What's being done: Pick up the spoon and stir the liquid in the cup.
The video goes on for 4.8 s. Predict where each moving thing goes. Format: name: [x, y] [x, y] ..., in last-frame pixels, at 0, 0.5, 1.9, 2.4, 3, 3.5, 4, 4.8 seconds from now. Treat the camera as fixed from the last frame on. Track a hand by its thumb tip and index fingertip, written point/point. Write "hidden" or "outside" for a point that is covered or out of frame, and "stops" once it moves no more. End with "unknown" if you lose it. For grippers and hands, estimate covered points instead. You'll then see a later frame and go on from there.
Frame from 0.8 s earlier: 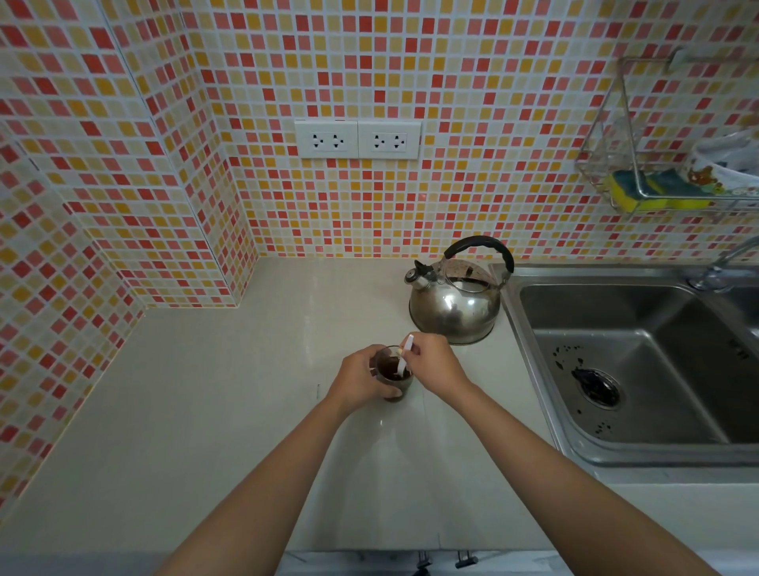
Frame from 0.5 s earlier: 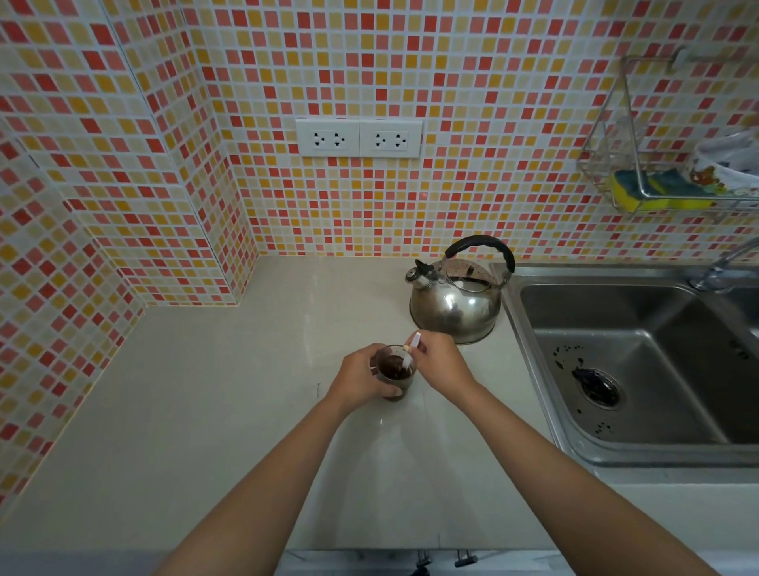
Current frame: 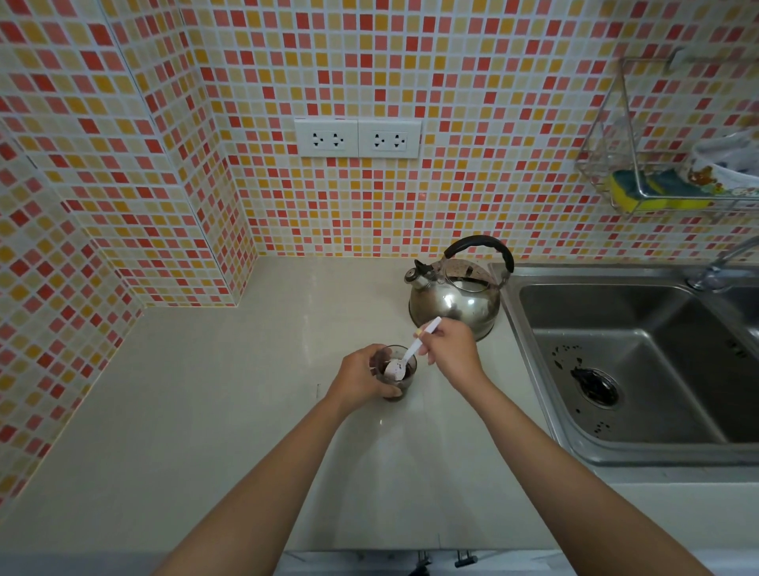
white plastic spoon: [414, 348] [403, 359] [407, 358] [397, 356] [416, 339] [402, 359] stops
right hand: [423, 333]/[418, 338] [405, 354]/[400, 361] [408, 351]/[403, 359] [397, 352]/[397, 358] [424, 327]/[419, 328] [403, 355]/[398, 361] [407, 346]/[402, 354] [407, 351]/[401, 362]

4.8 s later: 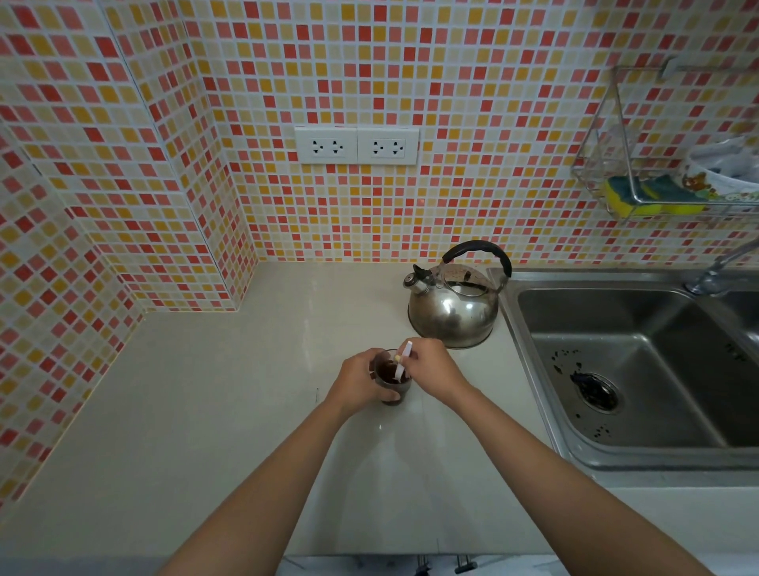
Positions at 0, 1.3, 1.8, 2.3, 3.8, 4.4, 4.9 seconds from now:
right hand: [405, 355]/[400, 366] [389, 353]/[390, 370] [407, 352]/[400, 362] [408, 358]/[401, 365] [408, 359]/[402, 366] [404, 345]/[397, 358] [411, 359]/[403, 365]

